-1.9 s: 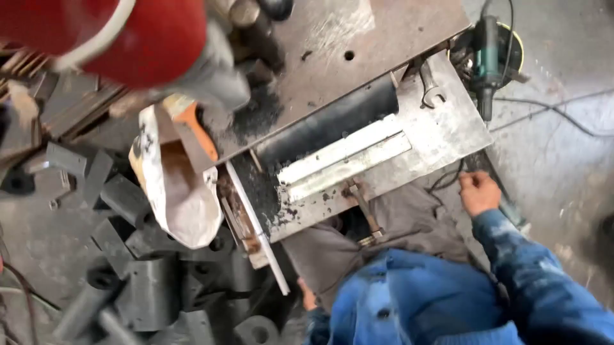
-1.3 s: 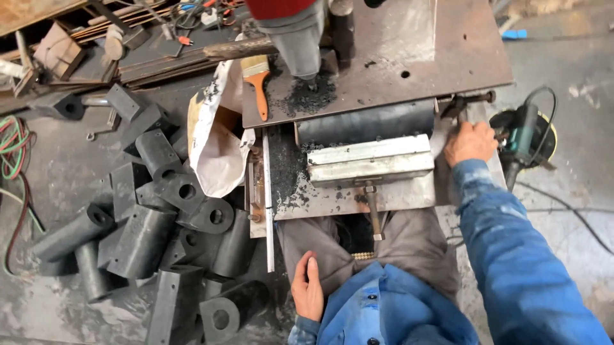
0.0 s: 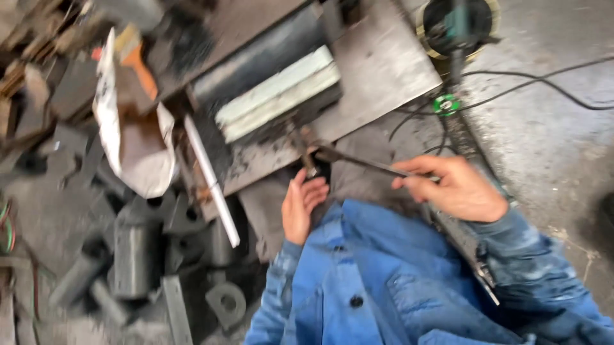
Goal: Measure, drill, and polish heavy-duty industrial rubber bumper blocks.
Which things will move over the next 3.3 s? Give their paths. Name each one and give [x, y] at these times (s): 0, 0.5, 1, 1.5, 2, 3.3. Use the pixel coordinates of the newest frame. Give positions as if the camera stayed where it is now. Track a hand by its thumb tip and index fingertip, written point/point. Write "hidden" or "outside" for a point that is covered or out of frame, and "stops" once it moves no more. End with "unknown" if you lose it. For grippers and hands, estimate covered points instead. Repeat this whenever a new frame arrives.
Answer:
steel open-end wrench: [374, 167] [370, 174] [365, 168] [396, 169] [284, 224] [384, 106]
long rusty clamp bolt: [304, 153] [304, 153] [298, 158] [300, 163] [243, 182] [306, 164]
left hand: [290, 184]/[302, 171] [284, 182]/[303, 170] [291, 182]/[308, 171] [330, 174]/[337, 187] [311, 181]/[326, 182] [297, 175]/[329, 177]
right hand: [408, 186]/[391, 171] [401, 179]/[391, 170] [388, 171]/[385, 165] [459, 141]/[425, 160] [262, 202]/[276, 202] [401, 46]/[387, 57]

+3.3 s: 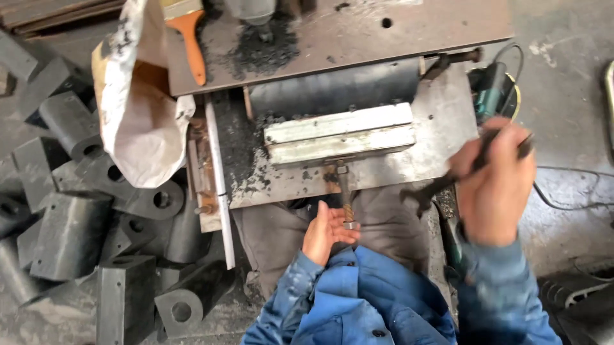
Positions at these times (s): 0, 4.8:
long rusty clamp bolt: [346, 199] [387, 220]
left hand: [321, 203]/[350, 213] [406, 242]/[395, 259]
right hand: [515, 132]/[488, 134] outside

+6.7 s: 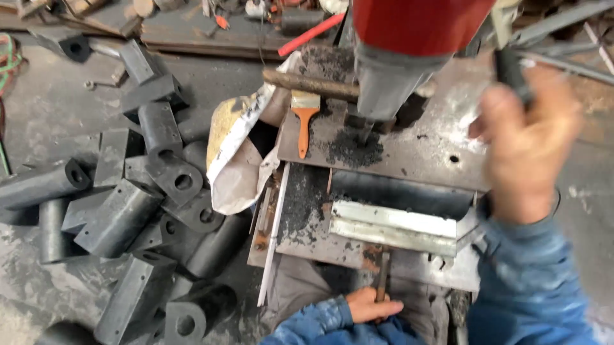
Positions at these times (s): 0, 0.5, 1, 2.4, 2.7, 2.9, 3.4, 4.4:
orange-handled paintbrush: [304, 117] [304, 117] [304, 117] [304, 117] [304, 117] [301, 121] [295, 115] [303, 149]
drill press feed handle with black grips: [508, 67] [510, 68] [511, 68] [465, 35] [466, 59] [467, 78] [470, 55] [487, 61]
left hand: [399, 307]/[382, 320] [370, 272]/[366, 270] [338, 232]/[337, 229] [367, 170]/[349, 146] [332, 178]/[322, 165] [297, 143]/[291, 136] [296, 127]/[280, 124] [291, 154]/[290, 155]

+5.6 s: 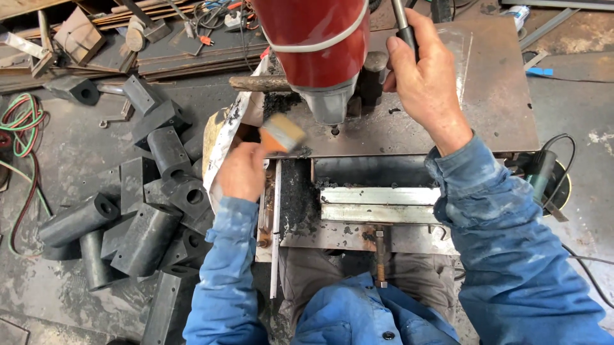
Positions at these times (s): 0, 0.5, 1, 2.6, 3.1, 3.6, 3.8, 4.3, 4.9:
orange-handled paintbrush: [272, 140] [269, 157] [271, 119] [268, 94] stops
drill press feed handle with black grips: [405, 34] [402, 32] [403, 36] [488, 36] [444, 34] [401, 33] [384, 32] [367, 30] [367, 36]
left hand: [258, 150]/[257, 152] [249, 161]/[245, 157] [260, 133]/[251, 130] [287, 108]/[265, 87] [291, 109]/[268, 87] [286, 112]/[265, 89] [285, 113]/[265, 92] [279, 120]/[261, 107] [386, 56]/[370, 8]
right hand: [394, 42]/[398, 13] [391, 41]/[395, 11] [391, 43]/[395, 15] outside unknown

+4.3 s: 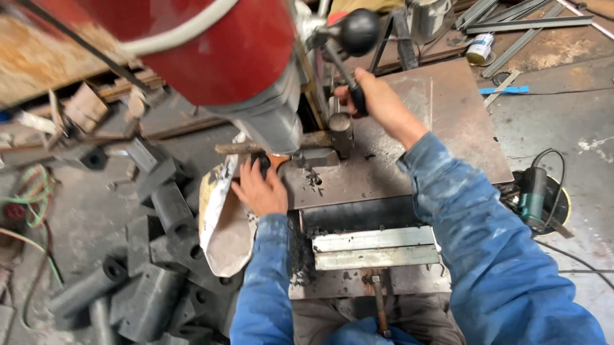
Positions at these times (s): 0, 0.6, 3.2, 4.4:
long rusty clamp bolt: [381, 306] [381, 306] hidden [367, 236]
left hand: [278, 171]/[260, 161] [372, 114]/[352, 77] [388, 286]/[375, 281] [364, 256]/[364, 268]
right hand: [363, 69]/[342, 97] [384, 100]/[350, 99] [468, 233]/[469, 224] [428, 178]/[445, 158]

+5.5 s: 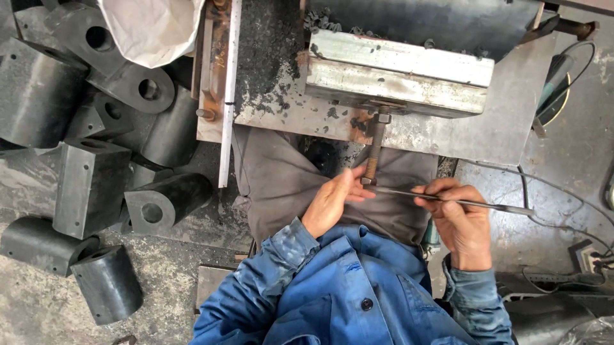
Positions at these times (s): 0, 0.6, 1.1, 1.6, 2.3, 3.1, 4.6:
steel open-end wrench: [449, 200] hidden hidden hidden outside outside outside
long rusty clamp bolt: [375, 151] hidden hidden hidden [404, 151] [387, 165] [399, 166]
left hand: [344, 171]/[363, 168] [387, 198]/[385, 199] unknown

